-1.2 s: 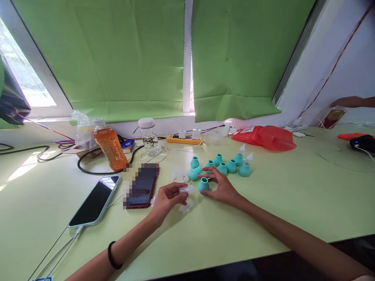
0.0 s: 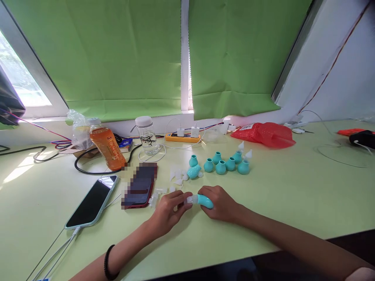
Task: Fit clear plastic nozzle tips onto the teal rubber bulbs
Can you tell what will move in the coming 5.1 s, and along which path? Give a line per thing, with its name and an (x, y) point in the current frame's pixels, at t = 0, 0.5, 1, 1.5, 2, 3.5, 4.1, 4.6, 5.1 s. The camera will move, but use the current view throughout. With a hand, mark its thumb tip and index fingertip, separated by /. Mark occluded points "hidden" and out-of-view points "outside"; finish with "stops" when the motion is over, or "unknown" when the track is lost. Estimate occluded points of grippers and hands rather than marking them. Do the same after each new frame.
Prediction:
teal rubber bulb: (206, 202) (207, 205) (206, 198) (205, 190) (207, 192) (209, 197) stops
clear plastic connector: (193, 200) (195, 205) (193, 195) (203, 180) (199, 189) (196, 195) (197, 195) (196, 199) (195, 200)
left hand: (190, 205)/(195, 196) (190, 210)/(199, 201) (187, 203)/(191, 185) (186, 203)/(189, 196) (183, 194)/(187, 182) (189, 198)/(187, 190) (189, 199)/(189, 190) (189, 202)/(191, 193) (189, 203)/(193, 201)
right hand: (205, 202)/(200, 202) (206, 216)/(205, 214) (198, 209)/(197, 204) (202, 189)/(199, 188) (203, 196)/(201, 196) (203, 201)/(195, 192) (204, 201)/(196, 192) (201, 205)/(194, 197) (197, 207)/(194, 203)

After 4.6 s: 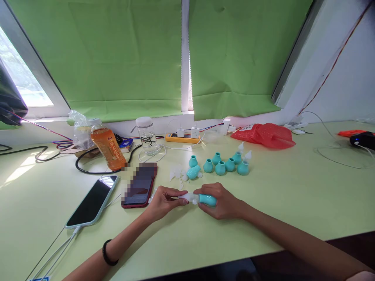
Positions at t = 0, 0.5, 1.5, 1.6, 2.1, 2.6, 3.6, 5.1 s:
teal rubber bulb: (208, 201) (207, 199) (205, 198) (206, 199) (215, 178) (210, 178) stops
clear plastic connector: (195, 199) (194, 200) (193, 199) (194, 200) (209, 169) (214, 169) (210, 170) (210, 170)
translucent nozzle tip: (187, 197) (186, 199) (185, 197) (185, 198) (206, 163) (217, 165) (211, 165) (211, 165)
left hand: (188, 202)/(190, 194) (188, 203)/(192, 201) (189, 203)/(192, 193) (189, 203)/(192, 194) (184, 196)/(188, 187) (185, 199)/(188, 193) (178, 189)/(181, 186) (187, 198)/(190, 197)
right hand: (200, 205)/(193, 197) (196, 207)/(193, 203) (195, 205)/(195, 203) (196, 205)/(195, 203) (207, 174)/(208, 170) (212, 171)/(212, 160) (193, 204)/(185, 193) (193, 202)/(190, 198)

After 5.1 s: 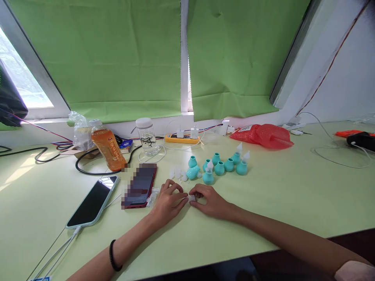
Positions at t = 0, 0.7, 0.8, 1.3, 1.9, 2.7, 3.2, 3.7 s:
left hand: (187, 198)/(190, 197) (185, 199)/(189, 198) (186, 200)/(190, 198) (182, 197)/(190, 192) (183, 202)/(187, 199) (167, 193)/(171, 189) (184, 179)/(183, 170) (189, 177)/(186, 170)
right hand: (193, 202)/(190, 198) (192, 202)/(190, 198) (192, 202)/(190, 198) (192, 202)/(189, 199) (191, 203)/(189, 194) (192, 202)/(186, 195) (195, 204)/(192, 200) (197, 198)/(197, 190)

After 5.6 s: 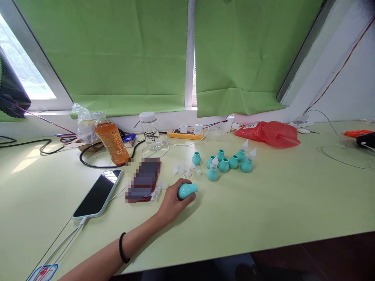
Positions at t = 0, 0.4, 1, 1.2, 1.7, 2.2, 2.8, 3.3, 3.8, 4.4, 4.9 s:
teal rubber bulb: (187, 190) (187, 191) (185, 190) (183, 189) (185, 193) (185, 193) (185, 193) (187, 196) (189, 201) (189, 200) (185, 196)
clear plastic connector: hidden hidden hidden (204, 184) (201, 194) (205, 185) (202, 191) (201, 194) (200, 197) stops
left hand: (194, 194)/(192, 186) (194, 196)/(193, 187) (191, 195)/(190, 187) (189, 194)/(188, 186) (193, 198)/(193, 189) (195, 197)/(193, 189) (198, 198)/(193, 189) (196, 200)/(194, 191) (197, 204)/(195, 192) (198, 202)/(198, 191) (195, 198)/(196, 192)

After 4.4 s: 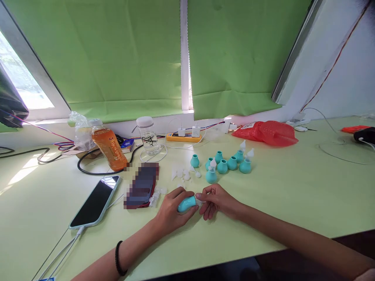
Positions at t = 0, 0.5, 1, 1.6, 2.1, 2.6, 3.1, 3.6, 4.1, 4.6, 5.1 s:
teal rubber bulb: (212, 177) (212, 177) (212, 177) (212, 177) (212, 177) (212, 177) (212, 177) (212, 177) (212, 177) (212, 177) (215, 203)
teal rubber bulb: (186, 205) (183, 201) (182, 198) (180, 198) (179, 203) (181, 207) (183, 213) (200, 193) (205, 151) (203, 156) (203, 156)
clear plastic connector: (212, 169) (212, 169) (212, 169) (212, 169) (212, 169) (212, 169) (212, 169) (212, 169) (212, 169) (212, 169) (214, 217)
clear plastic connector: (199, 201) (196, 200) (195, 196) (189, 192) (191, 197) (191, 201) (192, 205) (208, 182) (206, 167) (204, 156) (203, 148)
translucent nozzle tip: (213, 163) (213, 163) (213, 163) (213, 163) (213, 163) (213, 163) (213, 163) (213, 163) (213, 163) (213, 163) (213, 226)
translucent nozzle tip: (180, 172) (180, 172) (180, 172) (181, 175) (200, 195) (198, 198) (200, 203) (214, 174) (205, 141) stops
left hand: (196, 206)/(195, 195) (192, 202)/(193, 195) (191, 200)/(191, 194) (186, 197)/(189, 189) (193, 201)/(193, 197) (193, 205)/(195, 197) (193, 210)/(195, 201) (184, 202)/(189, 185) (192, 219)/(196, 219) (181, 197)/(186, 185) (180, 201)/(188, 187)
right hand: (196, 194)/(203, 203) (202, 163)/(199, 157) (191, 174)/(187, 172) (188, 180)/(185, 181) (201, 203)/(196, 196) (200, 204)/(196, 200) (201, 212)/(197, 206) (206, 182)/(207, 177) (202, 143)/(207, 145) (202, 144)/(203, 136) (204, 206)/(194, 199)

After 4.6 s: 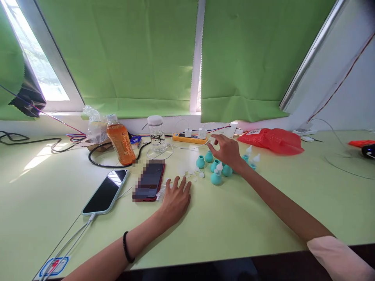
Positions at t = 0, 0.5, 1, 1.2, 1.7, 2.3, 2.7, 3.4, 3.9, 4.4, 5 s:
teal rubber bulb: (217, 178) (220, 202) (228, 187) (236, 179) (242, 181) stops
clear plastic connector: (219, 171) (219, 215) (227, 180) (241, 171) (243, 172) (246, 173) stops
clear plastic connector: (212, 158) (211, 149) stops
translucent nozzle tip: (220, 166) (217, 223) (227, 176) (245, 166) (248, 168) stops
left hand: (187, 194)/(191, 183) (186, 198)/(193, 186) (163, 200)/(160, 198) (158, 206)/(161, 203) (162, 200)/(170, 198) (191, 194)/(200, 189) (194, 197)/(195, 194) (192, 192)/(195, 187) (193, 191)/(196, 182) (192, 190)/(196, 183) (191, 192)/(196, 187)
right hand: (210, 145)/(211, 138) (210, 204)/(201, 196) (227, 184)/(228, 183) (238, 172)/(243, 175) (237, 170)/(237, 165) (200, 184)/(193, 179) (200, 183)/(198, 184) (198, 190)/(195, 191) (197, 192)/(192, 191) (197, 194)/(192, 191) (202, 185)/(195, 182)

